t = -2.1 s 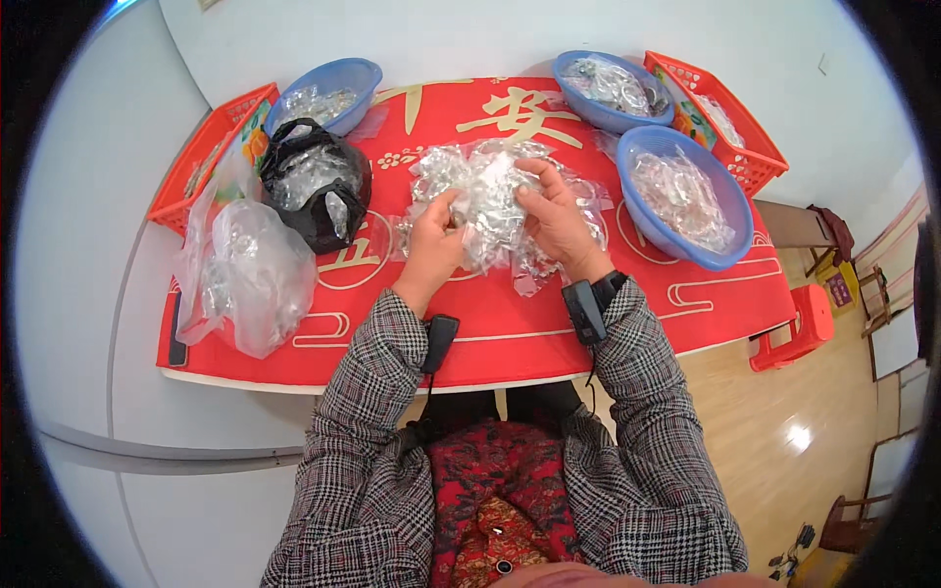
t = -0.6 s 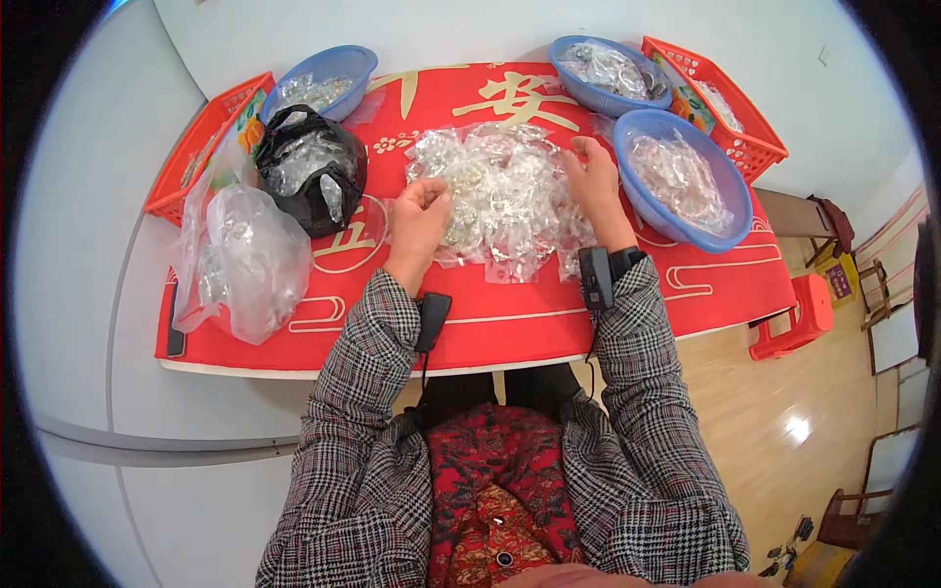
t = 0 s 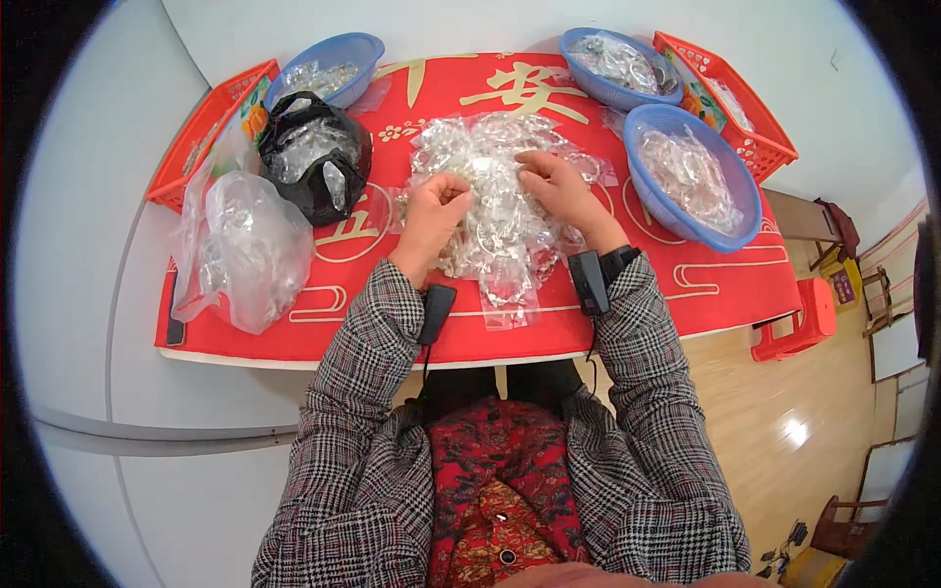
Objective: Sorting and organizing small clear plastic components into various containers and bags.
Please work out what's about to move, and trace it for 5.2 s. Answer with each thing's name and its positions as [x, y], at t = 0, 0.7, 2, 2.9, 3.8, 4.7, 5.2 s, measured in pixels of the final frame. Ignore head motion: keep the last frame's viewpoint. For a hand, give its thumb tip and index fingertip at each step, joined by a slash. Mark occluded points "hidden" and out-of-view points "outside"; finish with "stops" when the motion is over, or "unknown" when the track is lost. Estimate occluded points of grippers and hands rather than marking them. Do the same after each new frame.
silver bracelet in clear pouch: hidden hidden hidden [472, 124] [508, 168] [486, 175] [492, 182]
left hand: [468, 195]/[468, 192] [486, 205]/[480, 197] [514, 242]/[510, 198] [519, 245]/[511, 201] [496, 196]/[499, 191] [462, 178]/[462, 185] [476, 182]/[481, 189]
right hand: [521, 178]/[517, 161] [529, 177]/[522, 164] [495, 127]/[495, 108] [482, 116]/[488, 116] [533, 147]/[530, 154] [528, 166]/[519, 151] [512, 191]/[522, 199]

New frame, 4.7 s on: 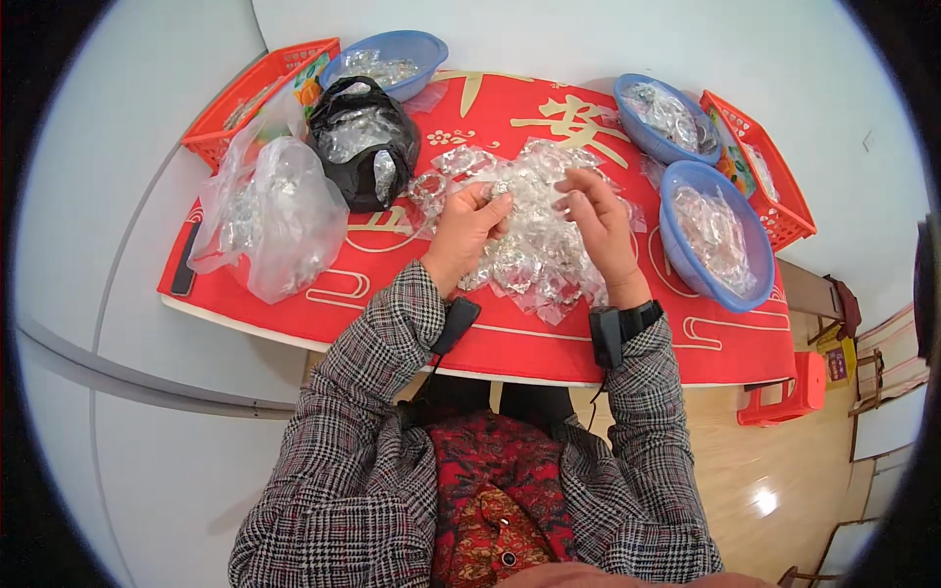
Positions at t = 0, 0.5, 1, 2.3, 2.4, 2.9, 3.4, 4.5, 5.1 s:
silver bracelet in clear pouch: [529, 198] [534, 206] [538, 202] [535, 208] [535, 207] [542, 206] [541, 204] [449, 98] hidden
left hand: [506, 196]/[505, 203] [519, 203]/[522, 210] [526, 202]/[531, 207] [512, 196]/[520, 210] [511, 195]/[520, 208] [515, 201]/[523, 209] [513, 202]/[519, 203] [417, 116]/[418, 122] [524, 209]/[524, 200]
right hand: [571, 198]/[566, 182] [549, 219]/[557, 228] [554, 217]/[557, 224] [560, 207]/[552, 211] [561, 206]/[554, 211] [569, 198]/[567, 211] [572, 198]/[567, 209] [604, 182]/[600, 201] [603, 185]/[598, 202]

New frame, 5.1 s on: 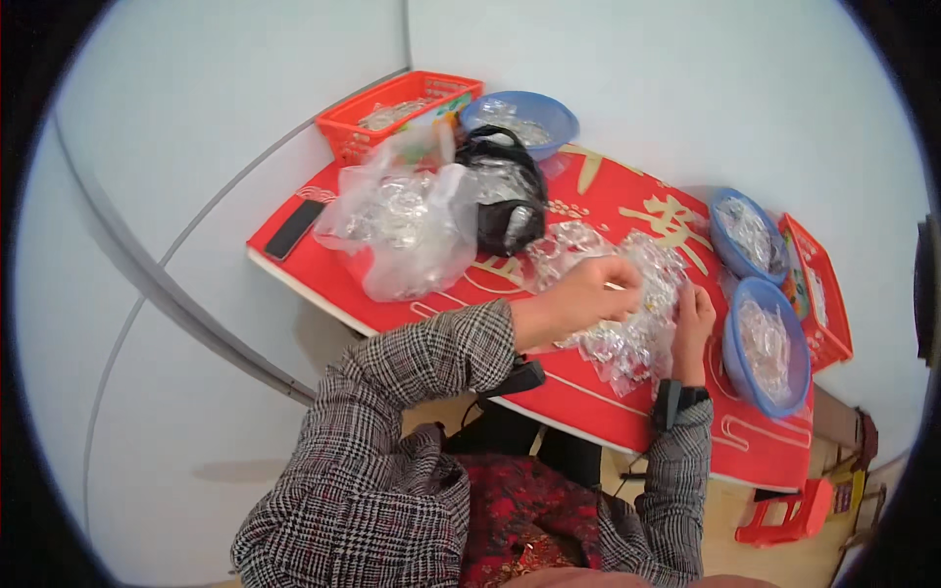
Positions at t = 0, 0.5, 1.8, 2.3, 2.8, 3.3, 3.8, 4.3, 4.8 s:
left hand: [633, 292]/[632, 284] [586, 258]/[586, 256] [593, 262]/[577, 279] [586, 273]/[574, 278] [599, 267]/[580, 274] stops
right hand: [687, 286]/[680, 300] [678, 282]/[672, 294] [673, 283]/[669, 292] [719, 286]/[701, 308] [724, 284]/[702, 306] [710, 281]/[694, 304] [701, 279]/[688, 301] [694, 279]/[682, 300] [691, 280]/[680, 300]

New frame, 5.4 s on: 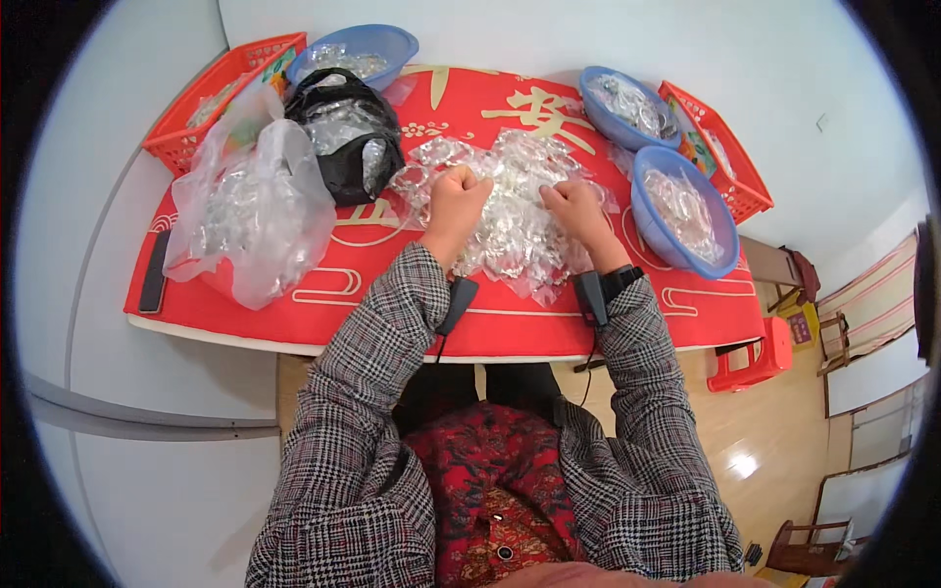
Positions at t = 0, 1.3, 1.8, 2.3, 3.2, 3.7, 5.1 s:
left hand: [490, 182]/[470, 193] [502, 182]/[498, 191] [498, 183]/[496, 186] [497, 183]/[493, 188] stops
right hand: [545, 194]/[554, 203] [548, 178]/[544, 176] [531, 191]/[528, 188] stops

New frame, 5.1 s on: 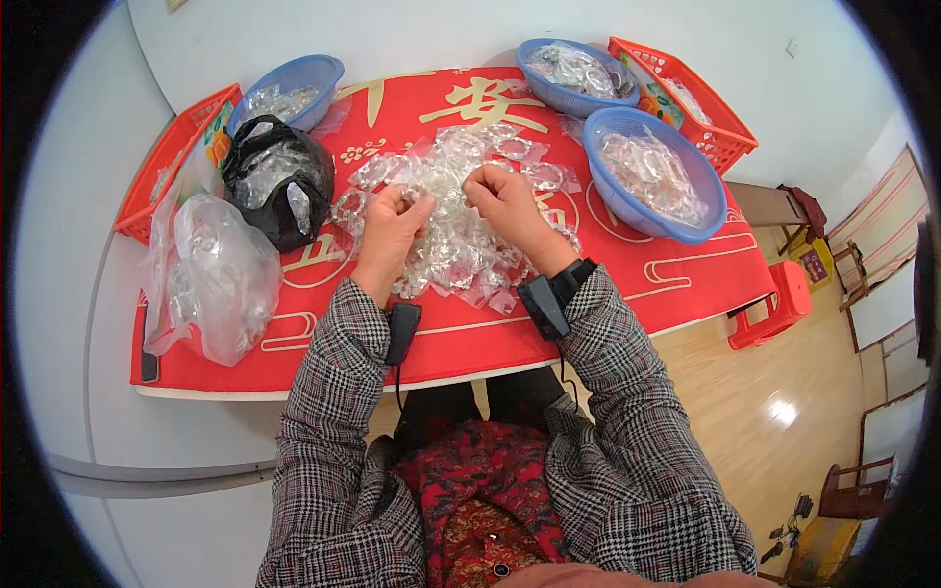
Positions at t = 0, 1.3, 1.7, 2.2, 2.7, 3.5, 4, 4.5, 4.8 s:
silver bracelet in clear pouch: [441, 188] [442, 187] [442, 187] [443, 186] [439, 186] [442, 186] [420, 191] [125, 184] hidden
left hand: [430, 197]/[425, 198] [431, 199]/[423, 197] [434, 201]/[425, 200] [426, 195]/[421, 194] [421, 192]/[417, 195] [419, 193]/[416, 197] [398, 190]/[398, 197] [350, 137]/[353, 139] [460, 202]/[464, 205]

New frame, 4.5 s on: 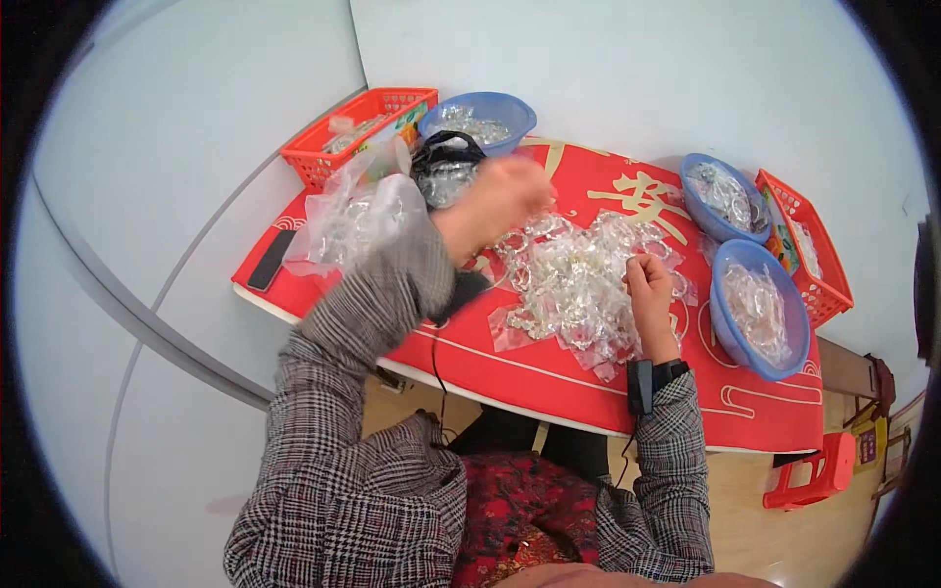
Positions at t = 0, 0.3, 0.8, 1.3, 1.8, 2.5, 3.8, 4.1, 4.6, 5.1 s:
left hand: [547, 192]/[547, 195] [606, 279]/[607, 282] [598, 280]/[602, 254] [595, 285]/[600, 281] [596, 290]/[604, 284] [613, 306]/[624, 299] [597, 283]/[613, 299] [592, 266]/[619, 290] [564, 240]/[576, 251] [575, 251]/[582, 262]
right hand: [633, 261]/[629, 268] [624, 262]/[623, 270] [601, 270]/[592, 246] [591, 273]/[573, 262] [595, 278]/[577, 268] [601, 288]/[578, 282] [587, 290]/[573, 272] [588, 289]/[577, 266] [663, 259]/[666, 249] [629, 285]/[640, 258]

